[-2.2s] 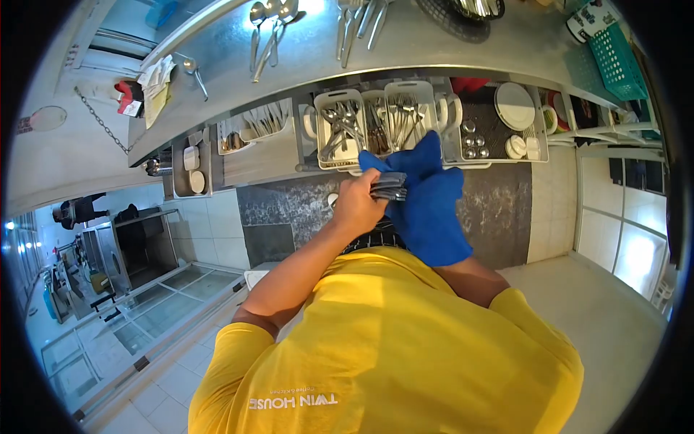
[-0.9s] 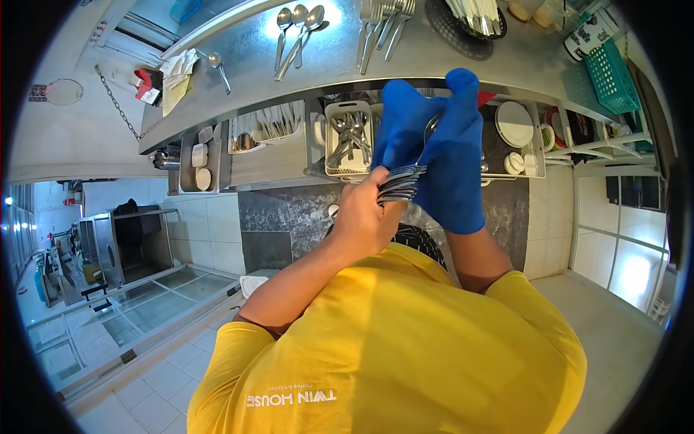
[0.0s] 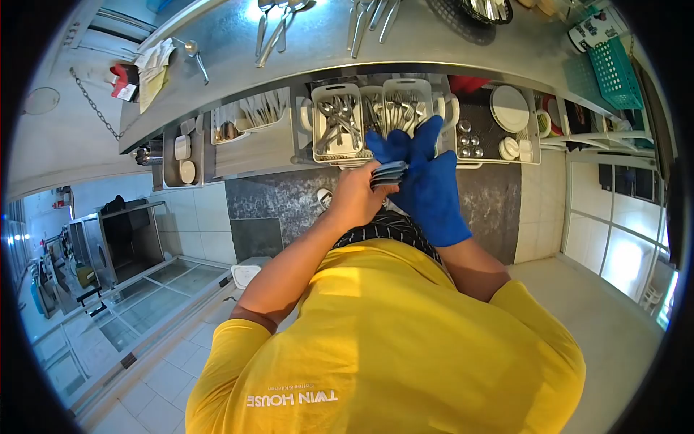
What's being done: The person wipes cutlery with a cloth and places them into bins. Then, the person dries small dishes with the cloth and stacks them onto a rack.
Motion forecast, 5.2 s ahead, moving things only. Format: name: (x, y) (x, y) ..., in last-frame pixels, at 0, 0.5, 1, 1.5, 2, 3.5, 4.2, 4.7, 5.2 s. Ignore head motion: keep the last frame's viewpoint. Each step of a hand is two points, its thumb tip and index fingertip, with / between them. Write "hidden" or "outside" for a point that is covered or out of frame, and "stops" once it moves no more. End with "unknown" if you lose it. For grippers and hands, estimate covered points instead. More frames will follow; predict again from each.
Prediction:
blue cloth: (425, 182) (411, 165) (446, 161) (422, 160) (418, 181) (390, 126) (476, 132) (397, 166) (416, 185)
bunch of metal forks: (386, 175) (355, 179) (320, 169) (327, 172) (367, 157) (291, 157) (353, 158) (296, 121) (328, 163)
left hand: (394, 185)/(390, 179) (359, 168)/(367, 172) (336, 153)/(337, 159) (351, 157)/(352, 165) (384, 169)/(378, 178) (317, 144)/(310, 138) (390, 168)/(386, 145) (328, 125)/(321, 123) (350, 158)/(352, 160)
right hand: (440, 142)/(408, 136) (396, 144)/(392, 137) (433, 117)/(430, 97) (405, 150)/(408, 127) (378, 133)/(379, 144) (344, 119)/(341, 102) (502, 58)/(477, 37) (389, 185)/(372, 132) (357, 201)/(346, 159)

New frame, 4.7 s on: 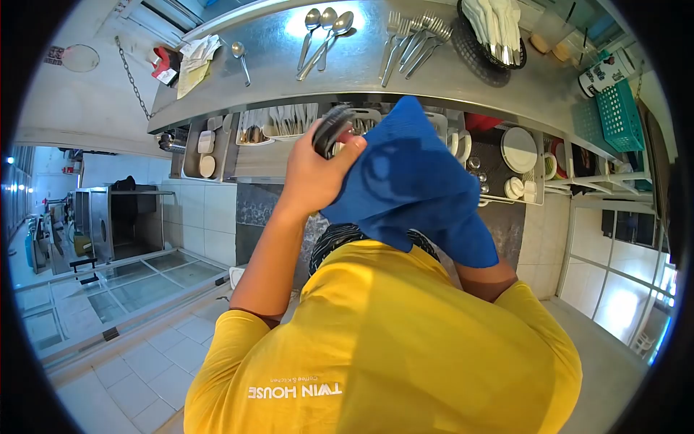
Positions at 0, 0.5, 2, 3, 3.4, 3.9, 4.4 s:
blue cloth: (410, 182) (424, 198) (407, 202) (441, 167) (441, 171) (417, 208) (394, 215)
bunch of metal forks: (331, 132) (351, 174) (343, 171) (394, 191) (397, 200) (402, 193) (371, 179)
left hand: (358, 140)/(351, 138) (370, 172)/(371, 175) (365, 164)/(352, 162) (388, 194)/(388, 189) (388, 201)/(391, 192) (392, 200)/(392, 194) (377, 191)/(372, 185)
right hand: (402, 197)/(392, 152) (373, 206)/(369, 170) (355, 194)/(380, 126) (454, 97)/(416, 104) (465, 94)/(422, 106) (395, 167)/(405, 142) (379, 173)/(365, 168)

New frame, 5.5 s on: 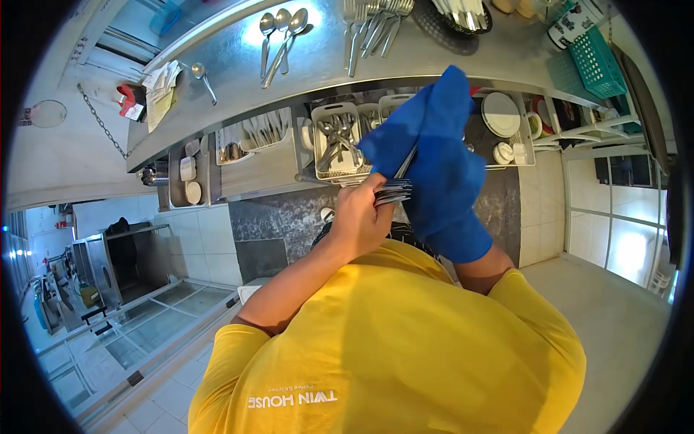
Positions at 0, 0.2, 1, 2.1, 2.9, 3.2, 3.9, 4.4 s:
blue cloth: (437, 163) (454, 164) (412, 205) (437, 154) (453, 153) (431, 191) (418, 186) (442, 165)
bunch of metal forks: (391, 192) (399, 197) (379, 191) (388, 170) (398, 161) (397, 171) (366, 179) (394, 165)
left hand: (390, 194)/(390, 193) (394, 198)/(395, 197) (381, 189)/(374, 183) (397, 166)/(398, 178) (410, 168)/(401, 177) (404, 182)/(394, 185) (376, 165)/(384, 171) (407, 167)/(401, 177)
right hand: (441, 117)/(429, 90) (453, 109)/(434, 85) (395, 160)/(373, 171) (405, 121)/(401, 101) (437, 119)/(431, 105) (406, 164)/(402, 153) (392, 161)/(385, 156) (427, 110)/(419, 103)

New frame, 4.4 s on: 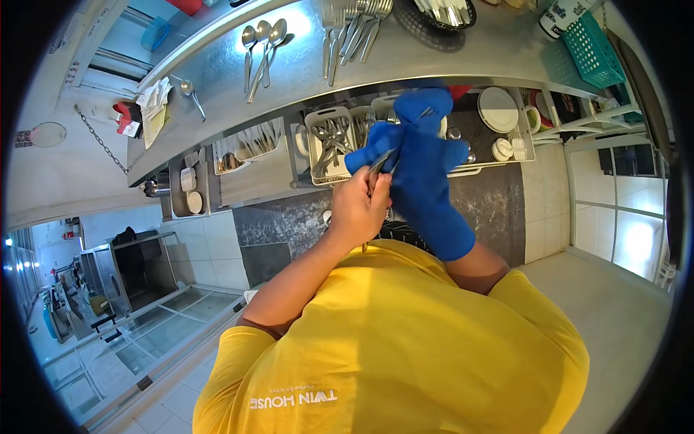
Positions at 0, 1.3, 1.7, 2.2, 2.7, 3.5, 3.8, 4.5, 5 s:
blue cloth: (423, 171) (401, 200) (402, 191) (414, 169) (426, 161) (400, 180) (402, 190) (417, 188) (407, 188)
bunch of metal forks: (376, 174) (364, 166) (350, 191) (380, 178) (391, 180) (353, 189) (364, 195) (385, 185) (380, 185)
left hand: (389, 176)/(384, 185) (381, 178)/(364, 180) (353, 174)/(365, 177) (373, 186)/(370, 185) (382, 187)/(378, 193) (368, 179)/(362, 176) (371, 185)/(376, 182) (385, 189)/(383, 208) (382, 192)/(385, 198)
right hand: (404, 116)/(398, 108) (366, 178)/(368, 173) (371, 173)/(364, 174) (410, 108)/(384, 108) (407, 105)/(390, 99) (367, 173)/(373, 171) (379, 151)/(365, 167) (411, 131)/(398, 134) (396, 147)/(382, 146)

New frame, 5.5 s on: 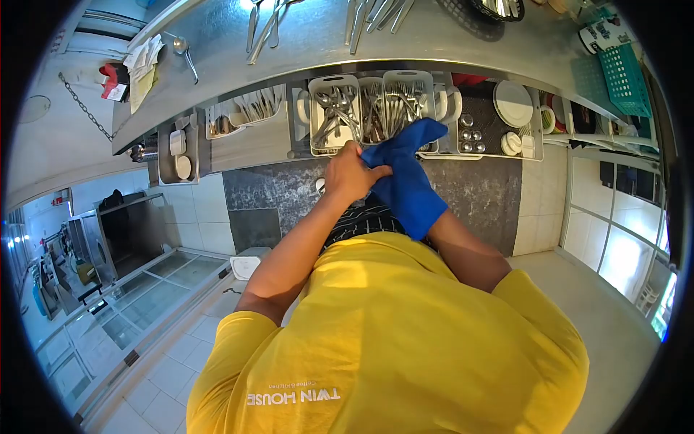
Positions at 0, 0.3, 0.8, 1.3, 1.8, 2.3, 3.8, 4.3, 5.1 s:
blue cloth: (407, 179) (416, 152) (406, 185) (285, 212) (298, 196) (307, 174) (196, 194) (185, 185) (154, 190)
left hand: (384, 170)/(360, 156) (383, 181)/(367, 163) (377, 151)/(378, 148) (285, 213)/(279, 214) (293, 205)/(286, 208) (307, 192)/(301, 188) (190, 124)/(191, 127) (174, 134)/(176, 136) (178, 158)/(177, 165)
right hand: (388, 147)/(377, 151) (405, 124)/(397, 136) (389, 182)/(384, 185) (369, 119)/(374, 120) (371, 110)/(374, 114) (403, 116)/(411, 115) (189, 177)/(204, 173) (179, 165)/(193, 160) (147, 185)/(156, 171)

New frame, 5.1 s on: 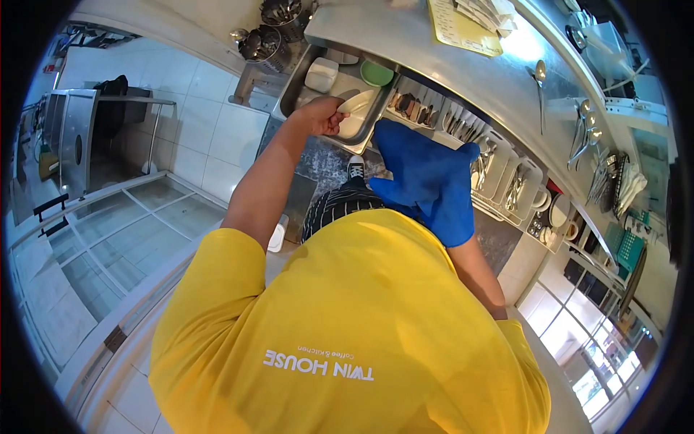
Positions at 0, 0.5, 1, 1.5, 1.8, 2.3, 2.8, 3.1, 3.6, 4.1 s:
blue cloth: (428, 179) (454, 188) (494, 230) (535, 296) (567, 310) (564, 303) (571, 284) (565, 287) (558, 275) (553, 274)
small round cream dish: (355, 106) (445, 170) (547, 253) (580, 305) (590, 323) (595, 303) (599, 282) (597, 287) (591, 291) (559, 239)
left hand: (346, 105)/(346, 114) (426, 149)/(424, 147) (505, 226)/(514, 202) (550, 287)/(553, 281) (578, 304)/(576, 295) (567, 295)/(573, 290) (581, 264)/(586, 255) (581, 260)/(582, 256) (564, 270)/(563, 265) (554, 276)/(552, 271)
right hand: (436, 172)/(427, 148) (438, 180)/(449, 151) (500, 228)/(523, 209) (547, 284)/(546, 273) (575, 302)/(581, 291) (575, 295)/(582, 284) (577, 274)/(582, 264) (560, 286)/(567, 275) (575, 273)/(572, 269) (552, 235)/(552, 233)

